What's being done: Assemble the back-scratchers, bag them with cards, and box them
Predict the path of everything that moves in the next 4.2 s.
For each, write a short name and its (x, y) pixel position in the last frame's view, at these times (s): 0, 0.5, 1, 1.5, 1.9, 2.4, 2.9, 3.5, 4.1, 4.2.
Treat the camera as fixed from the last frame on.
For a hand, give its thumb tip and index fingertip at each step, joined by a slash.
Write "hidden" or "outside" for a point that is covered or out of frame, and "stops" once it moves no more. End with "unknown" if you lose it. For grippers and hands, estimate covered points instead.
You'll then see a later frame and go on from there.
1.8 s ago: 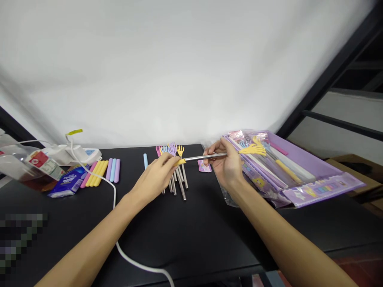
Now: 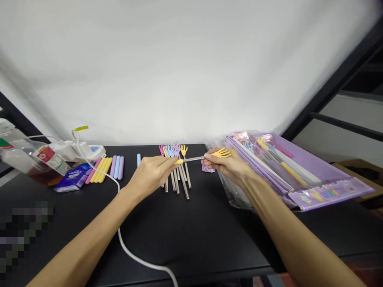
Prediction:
yellow telescopic back-scratcher: (190, 159) (188, 166) (185, 161) (186, 154) (178, 157) (179, 157) (163, 160) (152, 163) (174, 156) (170, 156)
left hand: (179, 165)/(179, 162) (186, 169)/(183, 179) (184, 166)/(185, 163) (175, 161)/(174, 158) (176, 160)/(172, 159) (180, 159)/(180, 152) (184, 158)/(184, 153) (178, 157)/(178, 155) (174, 156)/(176, 157) (176, 156)/(179, 155)
right hand: (204, 155)/(207, 155) (198, 165)/(200, 163) (197, 155)/(198, 154) (209, 145)/(212, 146) (204, 145)/(207, 147) (223, 140)/(224, 142) (210, 144)/(213, 146) (220, 140)/(225, 142) (272, 122)/(265, 134) (261, 124)/(257, 136)

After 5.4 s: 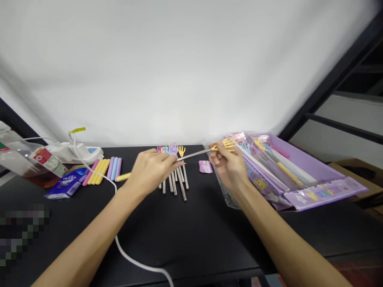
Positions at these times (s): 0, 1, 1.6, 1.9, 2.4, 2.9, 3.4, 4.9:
yellow telescopic back-scratcher: (177, 160) (183, 152) (171, 151) (154, 159) (185, 157) (185, 159) (183, 155) (183, 151)
left hand: (179, 161)/(170, 162) (164, 156)/(162, 156) (156, 153)/(159, 150) (170, 156)/(171, 151) (179, 160)/(171, 160) (185, 162)/(181, 160) (174, 157)/(172, 155) (169, 158)/(165, 155)
right hand: (219, 138)/(220, 146) (252, 127)/(243, 143) (286, 135)/(275, 140) (254, 128)/(238, 142) (240, 128)/(231, 142) (207, 145)/(203, 151) (248, 128)/(243, 142) (242, 132)/(246, 141)

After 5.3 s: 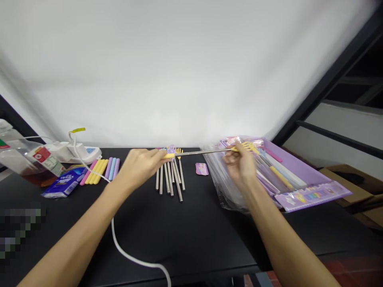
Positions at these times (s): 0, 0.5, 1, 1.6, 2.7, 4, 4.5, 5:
yellow telescopic back-scratcher: (194, 152) (185, 162) (177, 161) (182, 163) (201, 154) (204, 161) (208, 159) (210, 157)
clear plastic sleeve bag: hidden hidden (226, 173) (226, 168) (154, 156) stops
left hand: (170, 161)/(164, 160) (176, 167)/(169, 166) (179, 164)/(180, 164) (185, 166)/(185, 171) (160, 150)/(143, 137) (163, 151)/(145, 139) (163, 151)/(146, 139) (161, 149)/(142, 137)
right hand: (231, 136)/(229, 149) (202, 149)/(207, 163) (224, 150)/(223, 141) (225, 159)/(221, 154) (218, 158)/(220, 168) (218, 149)/(217, 156) (219, 150)/(220, 156) (221, 149)/(222, 155)

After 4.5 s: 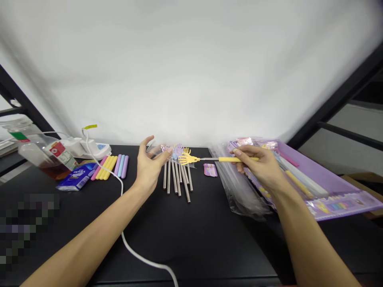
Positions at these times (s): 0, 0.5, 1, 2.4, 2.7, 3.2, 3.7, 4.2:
yellow telescopic back-scratcher: (218, 159) (220, 158) (220, 159) (183, 157) (181, 159) (180, 161) (175, 149) (177, 155)
clear plastic sleeve bag: (165, 155) (163, 155) (162, 154) (162, 151) (169, 154) (174, 154) (172, 147) (174, 151)
left hand: (172, 150)/(154, 137) (170, 148)/(150, 135) (167, 146)/(149, 135) (173, 147)/(156, 131) (178, 152)/(165, 134) (190, 161)/(183, 143) (195, 168)/(193, 153) (193, 169)/(190, 156)
right hand: (231, 151)/(231, 157) (233, 150)/(233, 156) (234, 148)/(232, 156) (215, 173)/(208, 164) (210, 189)/(215, 172) (204, 201)/(205, 173) (203, 187)/(206, 171) (199, 187)/(198, 186)

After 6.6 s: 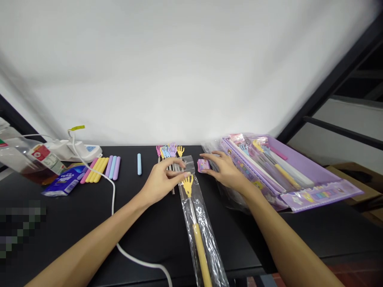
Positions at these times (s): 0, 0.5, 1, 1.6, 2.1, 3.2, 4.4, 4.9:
yellow telescopic back-scratcher: (196, 225) (195, 229) (189, 231) (188, 233) (188, 232) (185, 234) (189, 219) (243, 165)
clear plastic sleeve bag: (197, 222) (196, 224) (190, 225) (190, 226) (190, 226) (187, 228) (191, 217) (243, 165)
small pink and purple label card: (203, 165) (209, 156) (187, 153) (186, 157) (189, 158) (191, 166) (180, 158) (205, 126)
left hand: (191, 174)/(185, 168) (190, 177)/(185, 152) (191, 178)/(181, 150) (192, 179)/(181, 154) (191, 178)/(180, 146) (194, 180)/(186, 154) (185, 167)/(175, 148) (203, 139)/(191, 125)
right hand: (203, 169)/(200, 156) (205, 161)/(205, 152) (194, 153)/(186, 151) (189, 153)/(188, 152) (190, 157)/(195, 151) (186, 163)/(184, 162) (189, 167)/(199, 159) (233, 158)/(231, 154)

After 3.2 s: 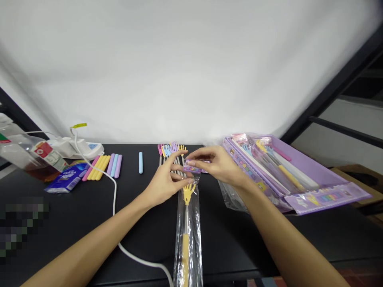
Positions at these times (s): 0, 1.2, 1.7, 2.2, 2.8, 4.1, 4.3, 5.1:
yellow telescopic back-scratcher: (186, 234) (190, 219) (246, 165) (262, 164) (264, 166) stops
clear plastic sleeve bag: (188, 228) (192, 216) (246, 165) (262, 164) (264, 166) stops
small pink and purple label card: (193, 166) (181, 157) (208, 125) (240, 136) stops
light blue handle grip: (141, 163) (141, 163) (141, 163) (141, 163) (141, 163) hidden hidden (151, 160)
left hand: (195, 180)/(188, 154) (187, 166)/(176, 147) (205, 138)/(193, 124) (265, 169)/(267, 163) (184, 144)/(183, 148) (142, 162)/(146, 161) (141, 164)/(148, 160) (150, 165)/(157, 157)
right hand: (188, 162)/(185, 161) (191, 166)/(201, 159) (236, 158)/(234, 154) (259, 159)/(257, 157) (206, 145)/(205, 143) (182, 172)/(184, 170) (180, 177)/(182, 173) (169, 175)/(169, 168)

